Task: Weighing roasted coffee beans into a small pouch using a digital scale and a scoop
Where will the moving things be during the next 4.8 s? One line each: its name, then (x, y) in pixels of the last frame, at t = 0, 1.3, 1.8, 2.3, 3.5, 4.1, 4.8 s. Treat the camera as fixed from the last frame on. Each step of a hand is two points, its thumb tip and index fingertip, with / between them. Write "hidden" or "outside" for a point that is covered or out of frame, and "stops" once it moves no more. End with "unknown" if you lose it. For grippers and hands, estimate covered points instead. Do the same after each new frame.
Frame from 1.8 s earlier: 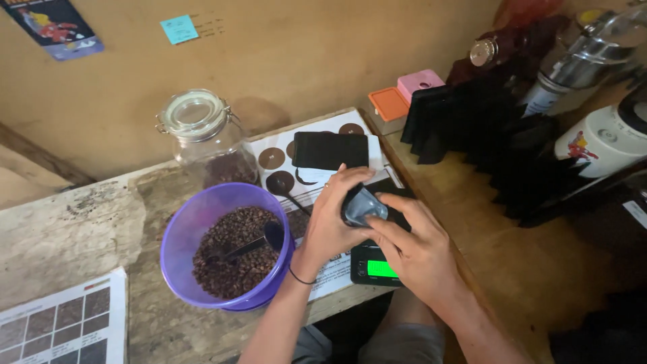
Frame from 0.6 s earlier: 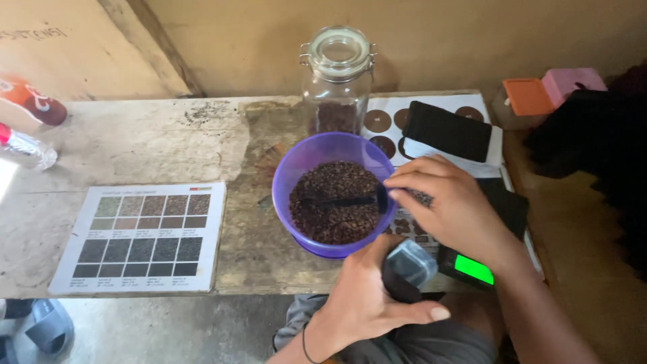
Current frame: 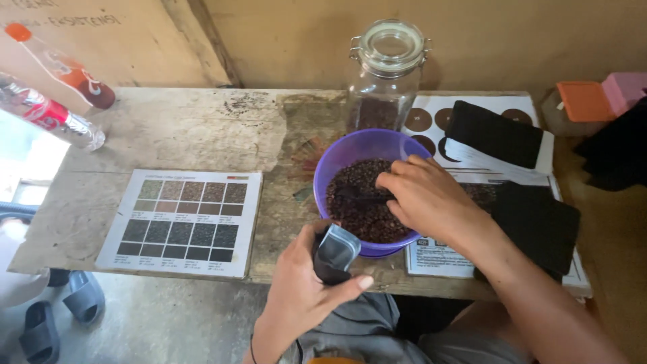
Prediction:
black foil-lined pouch: (335, 254) (311, 216) (318, 205) (326, 204) (320, 212) (326, 198) (325, 203)
black flat-handled measuring scoop: (370, 196) (373, 191) (400, 182) (360, 205) (381, 206) (410, 173) (371, 194)
left hand: (369, 277)/(335, 228) (344, 235)/(305, 195) (352, 221)/(309, 191) (359, 219)/(316, 190) (355, 228)/(308, 197) (359, 215)/(313, 182) (359, 216)/(313, 188)
right hand: (396, 203)/(389, 195) (383, 205)/(370, 198) (416, 192)/(400, 174) (377, 217)/(361, 203) (395, 214)/(383, 205) (425, 181)/(409, 167) (411, 198)/(381, 188)

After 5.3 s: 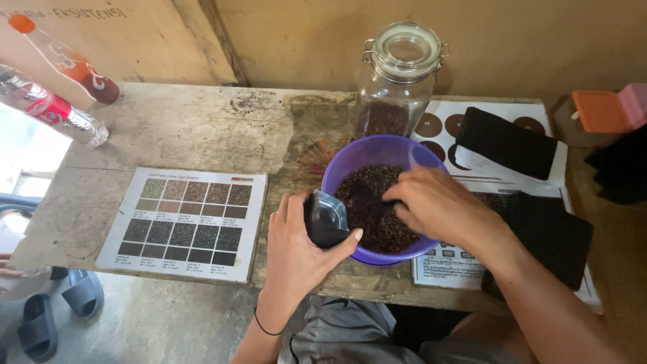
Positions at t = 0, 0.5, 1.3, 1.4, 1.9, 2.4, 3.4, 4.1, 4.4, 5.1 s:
black foil-lined pouch: (325, 219) (330, 214) (329, 213) (330, 213) (329, 217) (336, 208) (329, 213) (334, 209) (332, 210) (338, 230)
black flat-handled measuring scoop: (385, 203) (400, 191) (375, 207) (390, 190) (385, 209) (415, 179) (382, 202) (400, 184) (375, 209) (388, 209)
left hand: (360, 233)/(313, 199) (364, 229)/(318, 196) (365, 225)/(321, 192) (365, 226)/(319, 192) (360, 229)/(318, 195) (366, 221)/(321, 189) (362, 223)/(318, 190) (367, 219)/(321, 189) (362, 221)/(324, 189) (371, 240)/(326, 204)
right hand: (397, 211)/(385, 201) (417, 200)/(405, 196) (412, 210)/(380, 203) (427, 197)/(401, 185) (390, 215)/(378, 211) (431, 194)/(415, 181) (396, 209)/(387, 206) (420, 196)/(402, 184) (412, 222)/(382, 208) (394, 216)/(394, 224)

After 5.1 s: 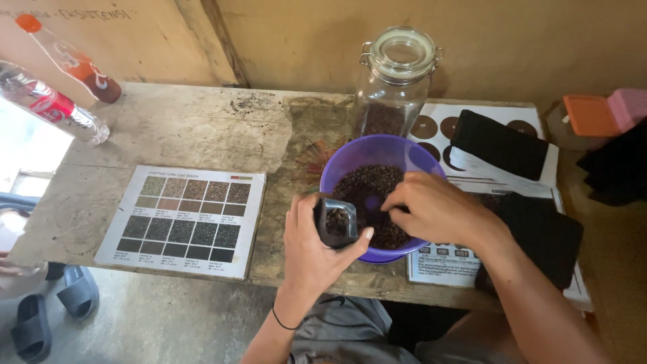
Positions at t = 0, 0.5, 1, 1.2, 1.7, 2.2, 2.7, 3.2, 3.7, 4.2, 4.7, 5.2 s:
black foil-lined pouch: (336, 222) (388, 254) (556, 236) (568, 235) (600, 226) (580, 216) (572, 214) (576, 221) (581, 222) (590, 229) (603, 230) (606, 235)
black flat-handled measuring scoop: (385, 206) (397, 199) stops
left hand: (367, 233)/(325, 197) (430, 266)/(390, 236) (550, 248)/(538, 202) (550, 239)/(543, 246) (573, 225)/(578, 222) (553, 216)/(553, 216) (547, 215)/(551, 215) (548, 218)/(548, 219) (558, 221)/(556, 220) (581, 222)/(586, 221) (588, 222)/(588, 220) (591, 220)/(594, 218)
right hand: (390, 211)/(390, 220) (449, 288)/(440, 280) (581, 263)/(587, 275) (612, 254)/(620, 259) outside (613, 244)/(616, 246) (601, 243)/(609, 242) (592, 249)/(606, 255) (591, 250)/(601, 254) (622, 251)/(629, 250) outside (645, 250)/outside

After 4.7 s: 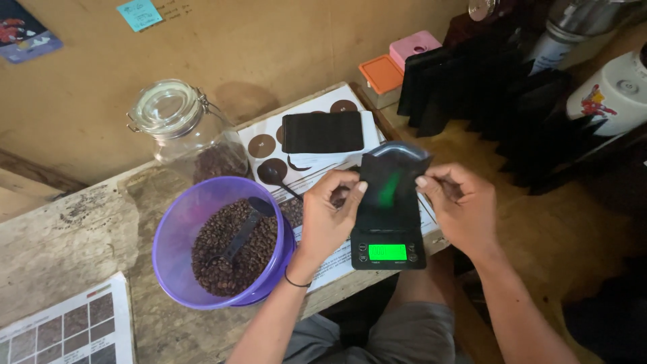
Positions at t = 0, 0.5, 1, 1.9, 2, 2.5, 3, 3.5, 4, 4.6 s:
black foil-lined pouch: (391, 178) (396, 181) (394, 180) (394, 178) (394, 178) (392, 179) (337, 190) (266, 198) (258, 204) (266, 203)
left hand: (362, 184)/(362, 183) (366, 180)/(366, 178) (365, 181)/(365, 181) (342, 190)/(345, 183) (342, 190)/(345, 183) (349, 192)/(342, 166) (326, 212)/(310, 180) (277, 228)/(265, 204) (284, 225)/(275, 210) (288, 228)/(275, 207)
right hand: (419, 179)/(425, 177) (417, 182)/(429, 181) (414, 178)/(422, 177) (427, 185)/(430, 185) (430, 185)/(430, 191) (434, 181)/(434, 164) (352, 184)/(351, 155) (267, 199)/(247, 161) (255, 200)/(221, 175) (269, 200)/(218, 193)

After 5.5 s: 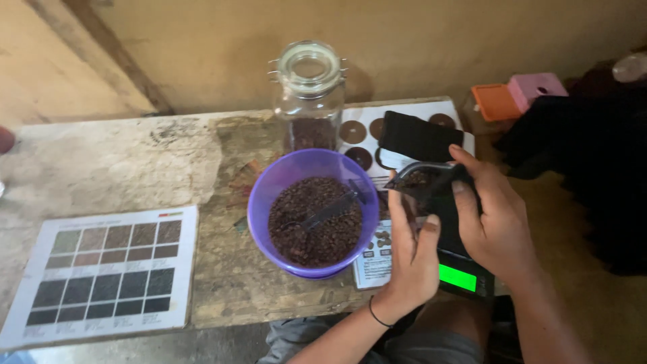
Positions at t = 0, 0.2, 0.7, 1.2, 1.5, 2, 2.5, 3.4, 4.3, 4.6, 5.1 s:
black foil-lined pouch: (429, 193) (468, 194) (500, 204) (499, 205) (494, 202) (494, 202) (488, 207) (374, 190) (384, 194) (405, 192) (485, 204)
left hand: (431, 215)/(392, 172) (456, 211)/(433, 160) (487, 194)/(500, 182) (486, 199)/(499, 185) (451, 196)/(462, 179) (436, 193)/(442, 174) (481, 231)/(456, 195) (406, 227)/(382, 188) (413, 231)/(388, 191) (419, 231)/(383, 188) (466, 202)/(470, 175)
right hand: (462, 184)/(455, 153) (495, 191)/(489, 179) (537, 209)/(533, 206) (532, 216)/(532, 208) (537, 217)/(534, 209) (536, 217)/(530, 216) (525, 204)/(521, 184) (396, 185)/(380, 153) (403, 194)/(396, 159) (428, 193)/(429, 147) (518, 199)/(514, 189)

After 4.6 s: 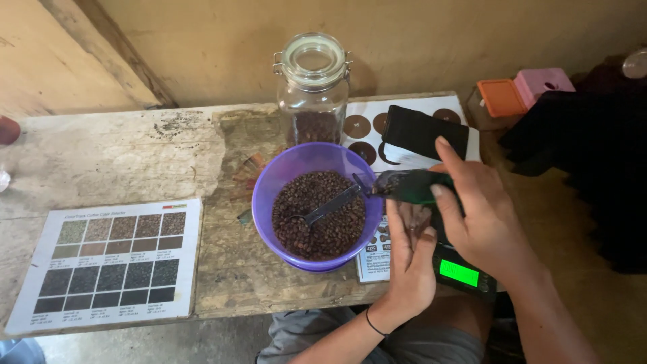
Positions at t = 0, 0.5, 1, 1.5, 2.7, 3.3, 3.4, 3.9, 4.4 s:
black foil-lined pouch: (414, 188) (494, 203) (511, 202) (505, 200) (493, 200) (518, 208) (524, 207) (557, 203) (558, 208)
left hand: (427, 227)/(392, 184) (476, 199)/(481, 172) (490, 189)/(496, 186) (480, 188)/(493, 182) (435, 182)/(443, 172) (541, 207)/(543, 174) (544, 203)/(544, 178) (594, 187)/(599, 179) (592, 189)/(592, 191)
right hand: (438, 190)/(440, 144) (528, 198)/(524, 188) (543, 208)/(540, 205) (537, 216)/(536, 209) (532, 221)/(526, 222) (541, 202)/(550, 195) (554, 200)/(561, 202) (598, 196)/(602, 204) (593, 193)/(600, 207)

